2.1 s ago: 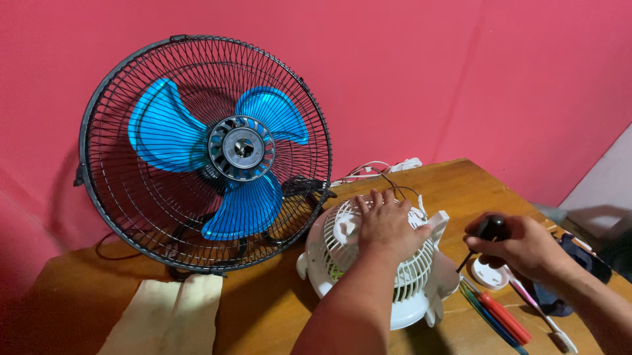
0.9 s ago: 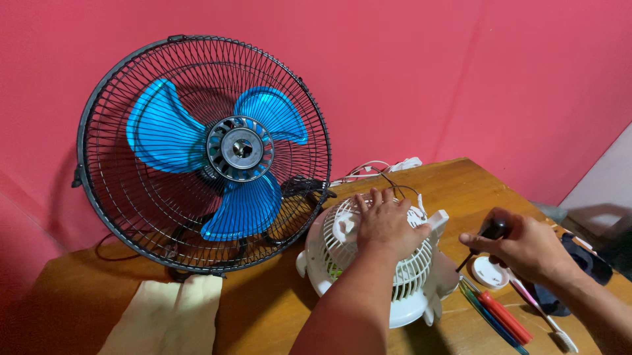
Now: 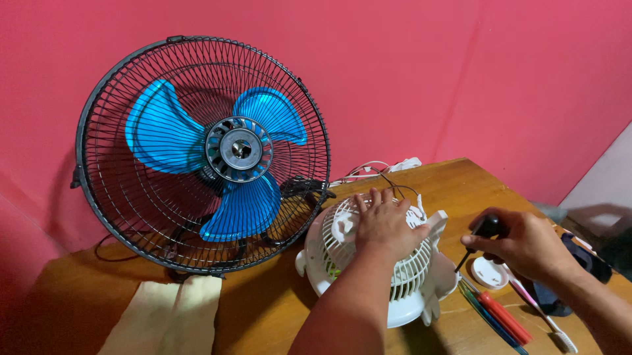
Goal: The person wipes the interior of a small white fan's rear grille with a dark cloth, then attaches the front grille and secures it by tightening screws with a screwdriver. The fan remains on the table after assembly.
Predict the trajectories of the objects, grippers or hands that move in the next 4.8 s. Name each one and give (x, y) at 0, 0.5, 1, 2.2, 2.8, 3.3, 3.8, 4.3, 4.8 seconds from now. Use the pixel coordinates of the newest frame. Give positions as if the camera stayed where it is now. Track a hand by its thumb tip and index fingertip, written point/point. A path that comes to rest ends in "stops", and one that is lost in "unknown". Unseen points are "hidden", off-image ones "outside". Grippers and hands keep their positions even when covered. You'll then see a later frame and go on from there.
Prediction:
black-handled screwdriver: (480, 237) (479, 238) (474, 239) (476, 255) (485, 257) (481, 259) (469, 247) (474, 251) (538, 209)
left hand: (431, 224)/(405, 200) (430, 227)/(405, 203) (431, 227)/(407, 201) (429, 236)/(410, 201) (436, 233)/(416, 197) (440, 229)/(416, 197) (436, 232)/(414, 195) (440, 232)/(415, 196) (451, 229)/(414, 198)
right hand: (464, 242)/(476, 239) (464, 245)/(477, 242) (457, 249)/(467, 243) (463, 266)/(474, 256) (467, 266)/(486, 258) (457, 263)/(474, 261) (452, 257)/(467, 249) (453, 260)/(476, 253) (518, 202)/(519, 207)

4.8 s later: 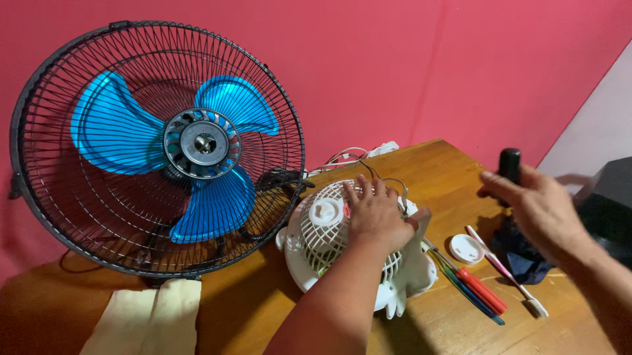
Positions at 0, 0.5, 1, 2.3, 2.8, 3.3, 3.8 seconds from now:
black-handled screwdriver: (508, 187) (487, 243) (483, 241) (460, 233) (463, 235) (463, 239) (464, 234)
left hand: (426, 213)/(389, 185) (426, 223)/(397, 192) (422, 242)/(407, 203) (416, 245)/(409, 206) stops
right hand: (488, 182)/(490, 187) (474, 253)/(478, 235) (470, 250)/(474, 239) (438, 233)/(440, 224) (440, 230)/(446, 225) stops

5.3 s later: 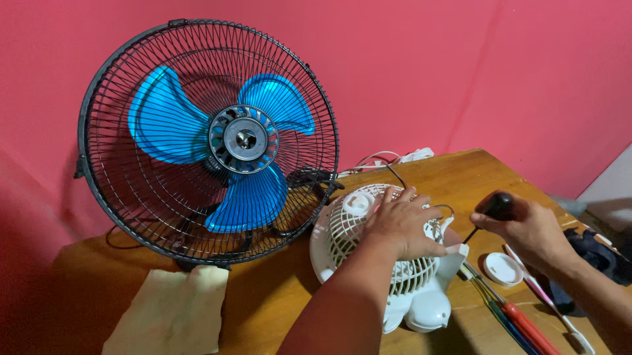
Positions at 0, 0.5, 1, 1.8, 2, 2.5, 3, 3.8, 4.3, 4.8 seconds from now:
left hand: (448, 257)/(441, 214) (451, 258)/(442, 214) (458, 249)/(449, 219) (437, 218)/(432, 200) (435, 221)/(432, 201) (435, 222)/(426, 212) stops
right hand: (474, 216)/(483, 218) (476, 214)/(473, 211) (468, 217)/(467, 212) (473, 212)/(495, 213) (465, 221)/(470, 208) (473, 222)/(470, 206) (472, 224)/(472, 213) (467, 213)/(480, 219) (467, 222)/(468, 216) (473, 219)/(470, 214)

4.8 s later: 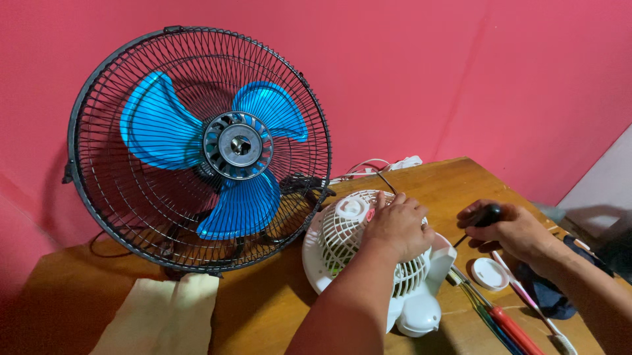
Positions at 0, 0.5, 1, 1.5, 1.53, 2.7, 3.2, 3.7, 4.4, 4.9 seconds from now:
black-handled screwdriver: (480, 222) (473, 219) (475, 215) (477, 217) (477, 218) (469, 216) (479, 218) (475, 215) (480, 209) (479, 243)
right hand: (464, 224)/(461, 219) (461, 218)/(464, 216) (467, 215)/(473, 213) (463, 226)/(480, 227) (463, 225)/(478, 226) (457, 221)/(454, 209) (466, 221)/(461, 214) (463, 220)/(458, 211) (469, 210)/(477, 213) (455, 248)/(457, 233)

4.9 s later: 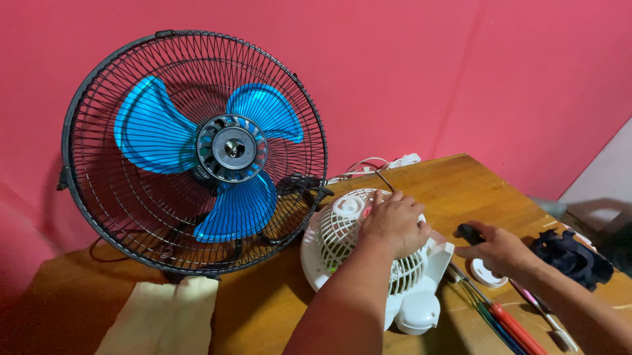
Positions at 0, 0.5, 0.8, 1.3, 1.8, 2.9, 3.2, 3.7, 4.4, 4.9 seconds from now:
small white fan: (370, 253) (370, 257) (371, 257) (372, 255) (374, 252) (396, 239) (396, 243) (396, 242) (394, 244) (392, 245)
black-handled screwdriver: (477, 241) (460, 243) (457, 242) (455, 242) (460, 259) (517, 257) (498, 259) (504, 253) (479, 242) (522, 212)
left hand: (424, 226)/(417, 214) (424, 228)/(416, 216) (426, 230)/(417, 218) (420, 220)/(404, 205) (424, 220)/(414, 202) (440, 226)/(434, 202) (442, 223)/(436, 205) (448, 212)/(442, 205) (441, 215)/(434, 208) (437, 213)/(432, 207)
right hand: (453, 247)/(456, 231) (447, 251)/(436, 231) (460, 257)/(431, 230) (459, 255)/(432, 230) (444, 263)/(436, 248) (496, 263)/(503, 260) (482, 265)/(491, 261) (487, 257)/(493, 254) (460, 252)/(458, 247) (511, 203)/(514, 218)

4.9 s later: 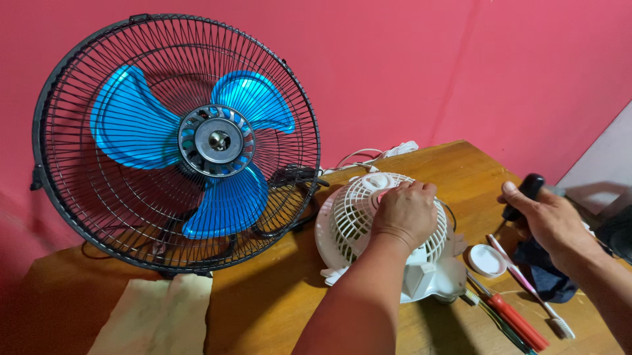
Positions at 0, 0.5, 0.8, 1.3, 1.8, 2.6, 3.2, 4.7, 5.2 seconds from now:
black-handled screwdriver: (519, 201) (497, 212) (490, 208) (488, 211) (478, 208) (471, 214) (472, 207) (471, 203) (466, 201)
right hand: (508, 192)/(511, 208) (487, 214)/(498, 210) (477, 212)/(491, 202) (476, 213)/(496, 201) (463, 209)/(478, 197) (453, 223)/(459, 217) (456, 216)/(472, 217) (456, 212)/(476, 210) (447, 210)/(466, 203)

